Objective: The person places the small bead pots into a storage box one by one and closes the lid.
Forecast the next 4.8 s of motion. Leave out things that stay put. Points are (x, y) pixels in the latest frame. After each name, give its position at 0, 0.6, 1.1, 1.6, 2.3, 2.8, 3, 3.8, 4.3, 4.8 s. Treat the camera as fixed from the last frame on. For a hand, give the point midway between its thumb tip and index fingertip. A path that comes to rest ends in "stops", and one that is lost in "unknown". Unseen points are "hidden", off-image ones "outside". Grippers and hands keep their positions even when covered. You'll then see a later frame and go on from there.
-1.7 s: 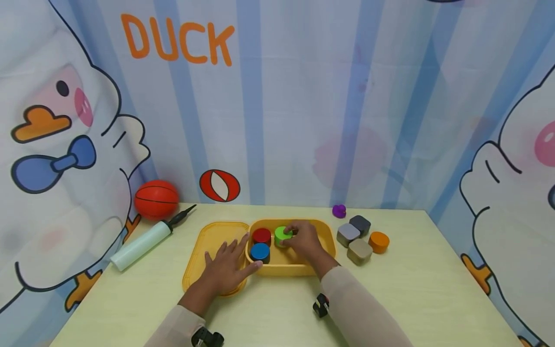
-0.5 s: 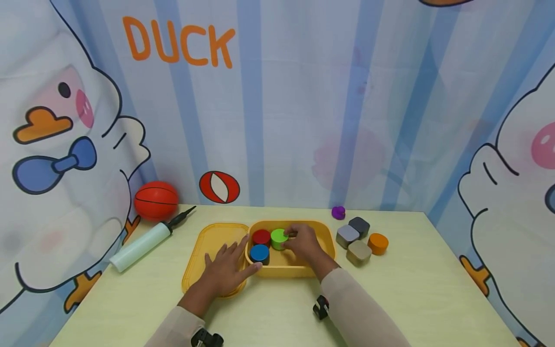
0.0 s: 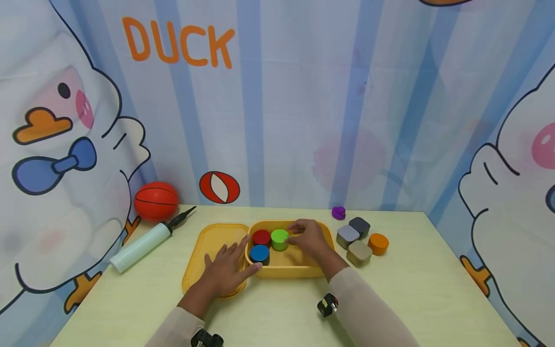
round orange bead pot: (378, 244) (378, 244) (378, 244) (378, 244) (378, 244) (378, 242) (378, 242) (378, 242) (381, 236) (376, 230)
right hand: (286, 231) (301, 227) (322, 225) (347, 227) (370, 232) (369, 236) (369, 236) (371, 236) (374, 230) (370, 224)

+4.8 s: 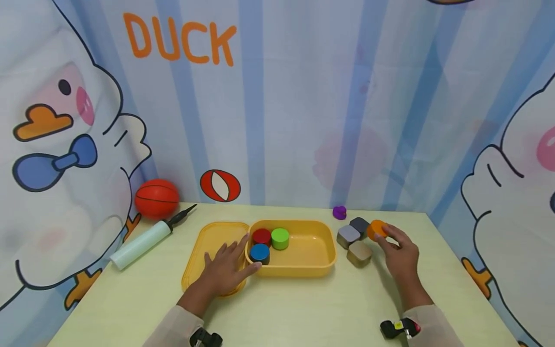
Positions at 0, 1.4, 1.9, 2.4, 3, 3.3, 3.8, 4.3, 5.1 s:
round orange bead pot: (377, 230) (343, 226) (322, 225) (304, 228) (293, 237) (289, 242) (283, 251) (281, 254) (279, 255)
right hand: (371, 225) (340, 223) (320, 223) (305, 226) (293, 234) (289, 238) (284, 244) (281, 248) (281, 248)

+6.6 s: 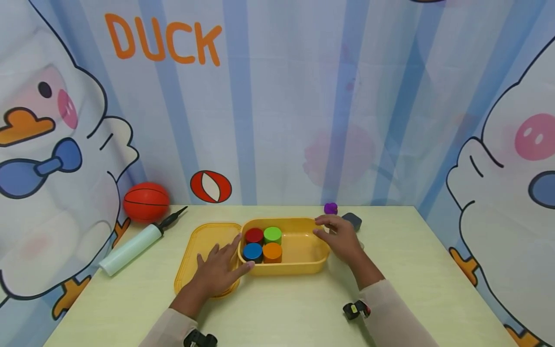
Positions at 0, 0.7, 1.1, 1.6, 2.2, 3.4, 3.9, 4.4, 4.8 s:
square beige bead pot: (350, 249) (350, 249) (350, 249) (350, 248) (351, 249) (352, 246) (351, 237) (346, 229) (334, 226)
right hand: (311, 224) (334, 226) (342, 231) (345, 235) (344, 240) (345, 237) (346, 231) (341, 223) (330, 221)

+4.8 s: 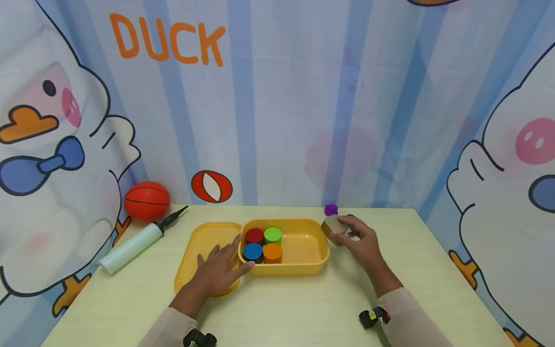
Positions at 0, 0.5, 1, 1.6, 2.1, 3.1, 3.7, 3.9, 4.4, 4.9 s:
square beige bead pot: (334, 227) (320, 225) (308, 224) (299, 226) (295, 233) (293, 238) stops
right hand: (330, 222) (317, 220) (305, 220) (295, 221) (291, 230) (290, 231) (291, 233) (293, 234) stops

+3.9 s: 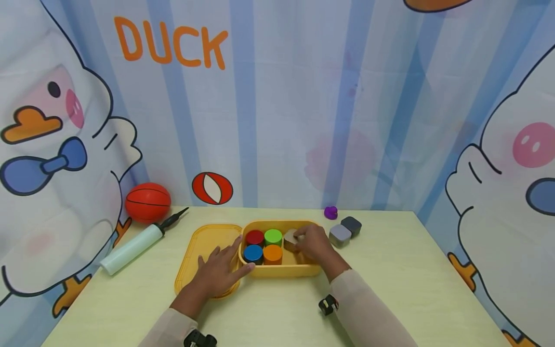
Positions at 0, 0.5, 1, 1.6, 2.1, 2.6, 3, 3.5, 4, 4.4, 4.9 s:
right hand: (293, 236) (295, 235) (295, 235) (301, 227) (314, 222) (333, 224) (338, 228) stops

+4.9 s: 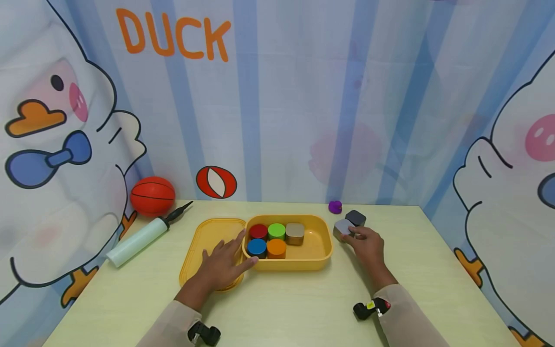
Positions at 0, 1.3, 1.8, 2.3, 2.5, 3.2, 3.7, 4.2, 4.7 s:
square lavender-grey bead pot: (343, 229) (344, 222) (343, 220) (332, 223) (325, 228) (307, 239) (303, 242) (302, 247) (299, 249)
right hand: (341, 227) (342, 221) (342, 220) (332, 223) (326, 226) (310, 236) (306, 239) (304, 243) (302, 244)

